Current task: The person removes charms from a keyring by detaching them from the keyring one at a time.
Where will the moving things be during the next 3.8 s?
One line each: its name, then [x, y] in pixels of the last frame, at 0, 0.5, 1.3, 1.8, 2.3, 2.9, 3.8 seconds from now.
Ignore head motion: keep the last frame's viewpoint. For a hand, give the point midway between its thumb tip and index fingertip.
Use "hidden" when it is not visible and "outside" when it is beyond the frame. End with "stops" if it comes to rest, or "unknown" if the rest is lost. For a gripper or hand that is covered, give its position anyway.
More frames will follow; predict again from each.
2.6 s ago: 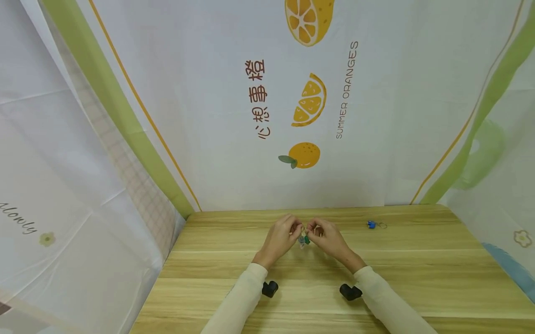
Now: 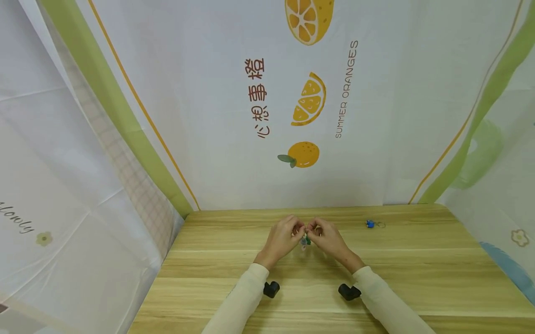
green charm with clasp: [308, 241] [309, 241] [308, 237] [316, 235] [330, 232] [348, 230] [363, 231]
pale blue figurine charm: [304, 243] [305, 243] [298, 239] stops
right hand: [303, 231] [303, 233] [306, 229] [315, 225] [329, 223] [344, 221] [367, 221]

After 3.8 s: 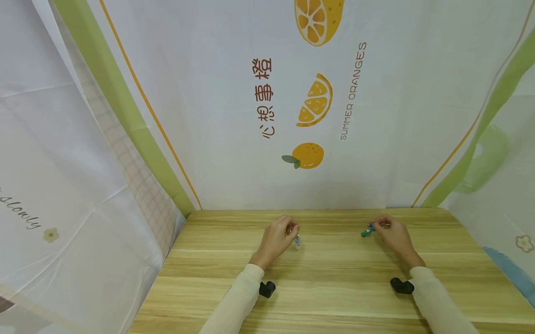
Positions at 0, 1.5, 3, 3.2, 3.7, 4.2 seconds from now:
green charm with clasp: [366, 233] [378, 233] stops
right hand: [370, 224] [394, 230] [358, 223] [343, 224] [306, 230] [296, 232]

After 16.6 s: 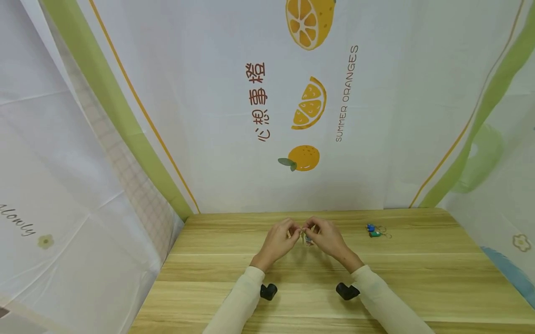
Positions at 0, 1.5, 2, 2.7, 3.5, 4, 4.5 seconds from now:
pale blue figurine charm: [308, 240] [308, 240] [308, 239] [319, 233] [333, 229] [350, 231] [365, 235]
metal keyring with key: [303, 235] [301, 235] [301, 235] [297, 233] [288, 233] [279, 232] [271, 232]
left hand: [297, 232] [297, 232] [297, 232] [292, 228] [283, 228] [275, 227] [265, 226]
right hand: [299, 231] [299, 230] [300, 229] [311, 222] [328, 218] [346, 220] [363, 224]

